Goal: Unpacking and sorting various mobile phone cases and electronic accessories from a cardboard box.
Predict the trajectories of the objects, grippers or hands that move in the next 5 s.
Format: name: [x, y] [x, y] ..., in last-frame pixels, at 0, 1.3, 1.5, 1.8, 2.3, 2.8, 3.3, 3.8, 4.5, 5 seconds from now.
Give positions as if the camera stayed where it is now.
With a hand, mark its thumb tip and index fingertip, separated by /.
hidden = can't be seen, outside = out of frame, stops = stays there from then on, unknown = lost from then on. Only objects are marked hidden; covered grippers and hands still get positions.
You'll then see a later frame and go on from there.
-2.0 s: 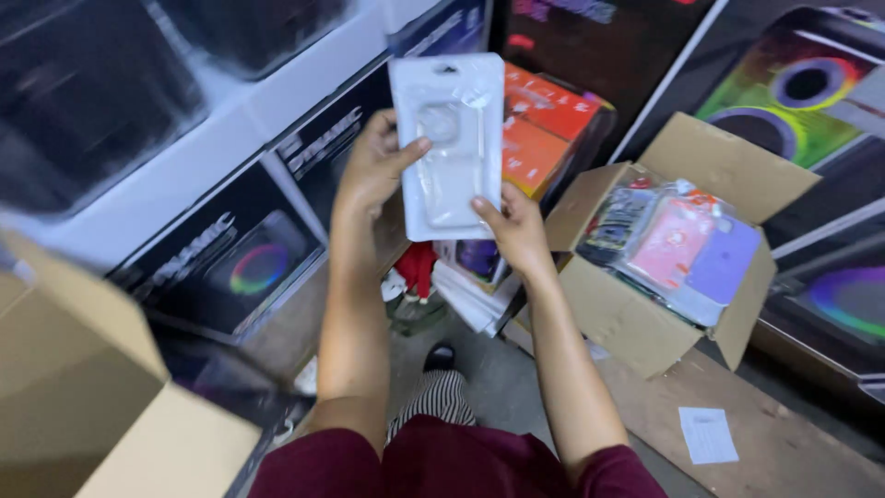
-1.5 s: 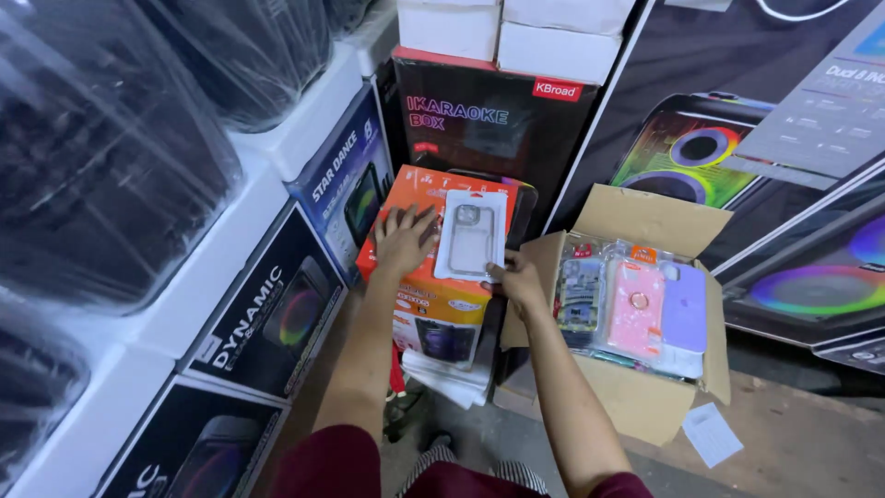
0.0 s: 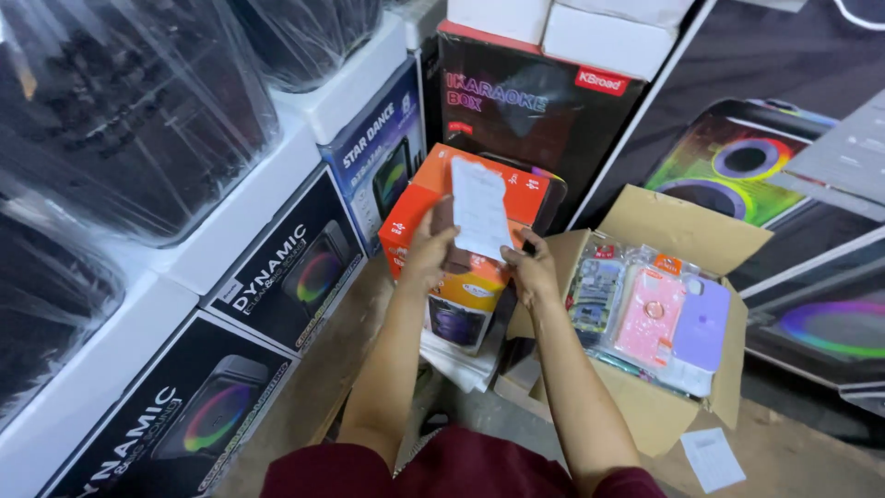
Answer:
clear phone case in white pouch: [480, 209] [490, 211] [492, 213] [494, 205] [487, 211] [479, 216] [478, 214] [480, 214] [482, 225] [495, 226]
brown wiping cloth: [445, 228] [438, 231] [460, 240] [462, 229] [476, 213] [471, 218] [472, 221] [442, 226] hidden hidden
left hand: [462, 224]/[442, 197] [493, 230]/[492, 217] [501, 245]/[489, 219] [488, 227]/[454, 199] [515, 223]/[522, 212] [513, 224]/[517, 216] [493, 240]/[488, 224] [471, 226]/[438, 200] [478, 205]/[475, 186] [509, 205]/[509, 191]
right hand: [502, 244]/[523, 231] [495, 257]/[508, 247] [525, 219]/[504, 238] [500, 233]/[504, 225] [503, 261]/[503, 245] [495, 259]/[501, 245] [495, 250]/[504, 241] [496, 248]/[517, 232] [494, 253]/[508, 243] [497, 254]/[510, 245]

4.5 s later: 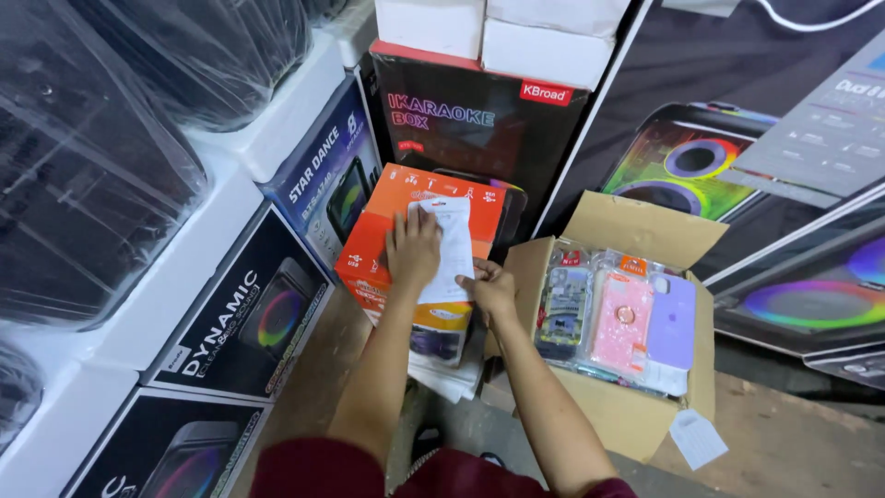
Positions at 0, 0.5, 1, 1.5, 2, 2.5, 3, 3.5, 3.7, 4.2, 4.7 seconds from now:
clear phone case in white pouch: [445, 250] [458, 251] [438, 252] [444, 243] [446, 234] [450, 242] [439, 248] [451, 245] [454, 248] [451, 255] [582, 252]
brown wiping cloth: hidden hidden [419, 268] [414, 264] [411, 265] [413, 261] [410, 270] hidden hidden hidden [404, 240]
left hand: [438, 233]/[433, 213] [469, 230]/[468, 213] [437, 286]/[407, 245] [476, 261]/[471, 242] [461, 261]/[463, 242] [464, 248]/[463, 232] [431, 272]/[399, 236] [490, 249]/[496, 231] [458, 198]/[452, 183] [424, 242]/[425, 221] [573, 274]/[556, 250]
right hand: [460, 279]/[474, 265] [463, 279]/[476, 267] [461, 264]/[458, 257] [459, 286]/[467, 266] [459, 277]/[464, 262] [465, 277]/[476, 263] [454, 272]/[463, 257] [468, 282]/[478, 265] [466, 277]/[480, 264] [468, 283]/[483, 266] [556, 325]/[563, 300]

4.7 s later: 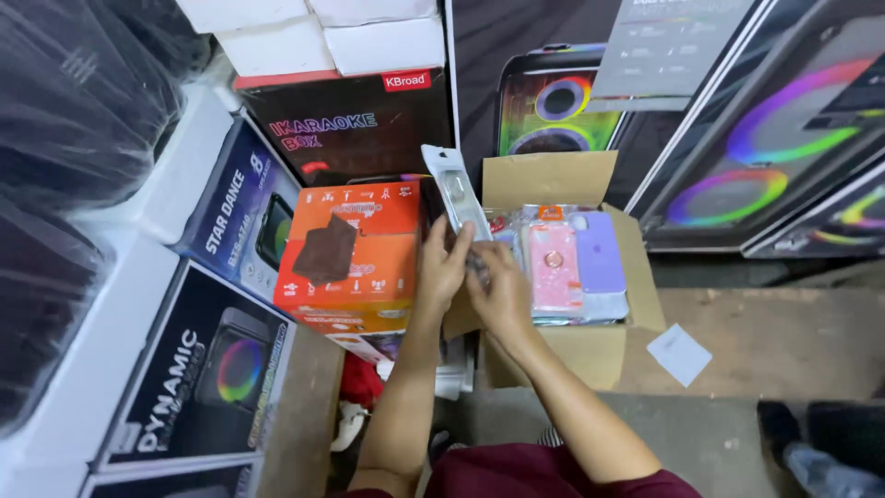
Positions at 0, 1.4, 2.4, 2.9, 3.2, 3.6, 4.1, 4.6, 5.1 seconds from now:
clear phone case in white pouch: [458, 201] [563, 245] stops
left hand: [472, 226]/[457, 211] [561, 245]/[534, 223] outside unknown
right hand: [469, 277]/[467, 252] [566, 271]/[576, 234] [502, 256]/[493, 218] outside outside outside outside outside outside

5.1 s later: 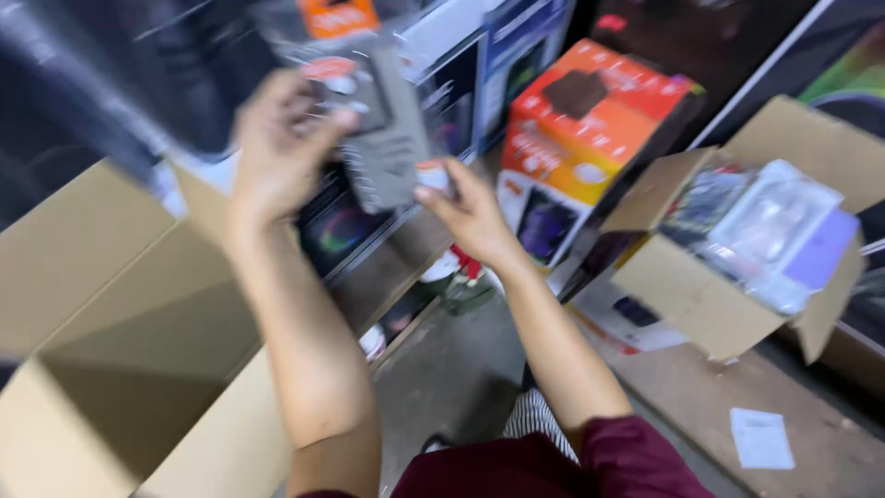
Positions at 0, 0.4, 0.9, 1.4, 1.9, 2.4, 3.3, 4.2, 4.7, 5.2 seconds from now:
grey phone case in orange-topped wrapper: [366, 111] [645, 132] [613, 130] [611, 142] [613, 140] [626, 96] [601, 129] [615, 104] [609, 119] [612, 132]
brown wiping cloth: [574, 93] [577, 101] [587, 98] [595, 95] [594, 94] [619, 95] hidden [625, 121] [571, 93] [584, 99]
left hand: [349, 131]/[332, 94] [574, 97]/[562, 82] [581, 101]/[591, 83] [649, 96]/[654, 84] [648, 88]/[649, 79] [661, 97]/[627, 71] [634, 89]/[629, 84] [638, 119]/[631, 102] [603, 103]/[581, 75] [634, 100]/[639, 90]
right hand: [421, 201]/[422, 173] [648, 170]/[650, 166] [626, 157]/[639, 152] [629, 159]/[639, 156] [629, 158]/[638, 157] [665, 110]/[637, 133] [612, 164]/[627, 152] [641, 131]/[628, 137] [622, 145]/[643, 139] [612, 159]/[624, 154]

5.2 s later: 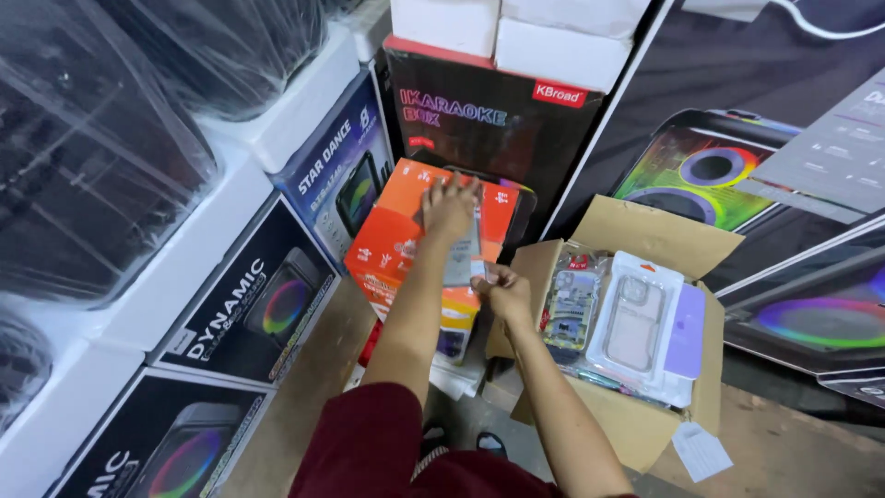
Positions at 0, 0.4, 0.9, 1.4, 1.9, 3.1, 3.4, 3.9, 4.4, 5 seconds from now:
grey phone case in orange-topped wrapper: [463, 246] [455, 238] [451, 230] [455, 232] [464, 253] [461, 227] [463, 238] [461, 250] [455, 247] [656, 312]
brown wiping cloth: [426, 212] [438, 234] [434, 238] [429, 243] hidden hidden [424, 243] [429, 208] [389, 233] [408, 224]
left hand: [473, 210]/[475, 196] [485, 238]/[493, 221] [489, 253]/[487, 235] [452, 255]/[430, 210] [495, 224]/[500, 214] [469, 246]/[443, 213] [446, 253]/[417, 219] [484, 210]/[488, 197] [439, 238]/[443, 215] [644, 332]/[624, 295]
right hand: [471, 282]/[482, 269] [471, 284]/[475, 269] [487, 272]/[483, 265] [486, 255]/[499, 241] [481, 272]/[506, 250] [487, 248]/[466, 256] [475, 267]/[493, 252] [469, 280]/[492, 259] [470, 279]/[491, 256] [664, 355]/[685, 329]

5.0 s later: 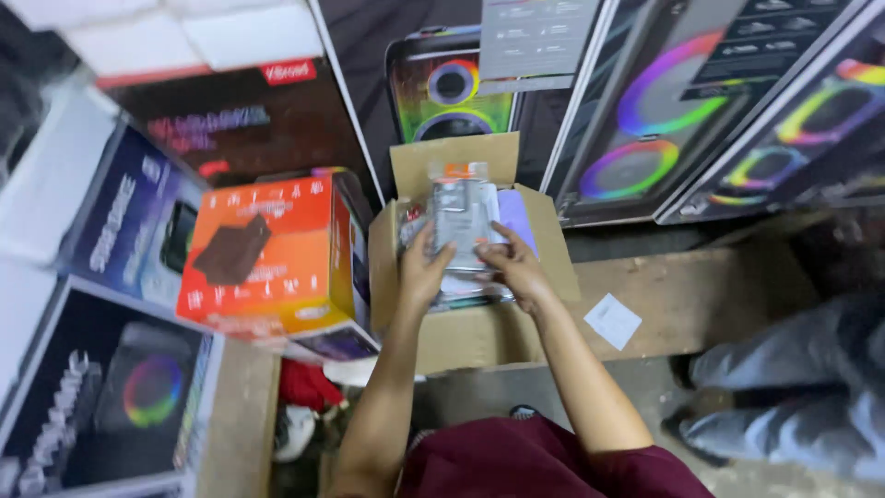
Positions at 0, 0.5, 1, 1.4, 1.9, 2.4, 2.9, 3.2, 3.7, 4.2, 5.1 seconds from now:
clear phone case in white pouch: [467, 281] [463, 234] [455, 238] stops
grey phone case in orange-topped wrapper: [462, 221] [513, 223] [510, 211] [511, 209] [510, 227] hidden hidden hidden hidden hidden hidden
left hand: [462, 243]/[439, 220] [480, 240]/[444, 224] [439, 240]/[407, 237] [444, 236]/[411, 236] [379, 307]/[345, 319] outside unknown
right hand: [481, 254]/[497, 226] [521, 255]/[532, 225] [473, 257]/[487, 213] [473, 251]/[488, 212] [532, 202]/[536, 189] [383, 262]/[364, 244] outside outside outside outside outside

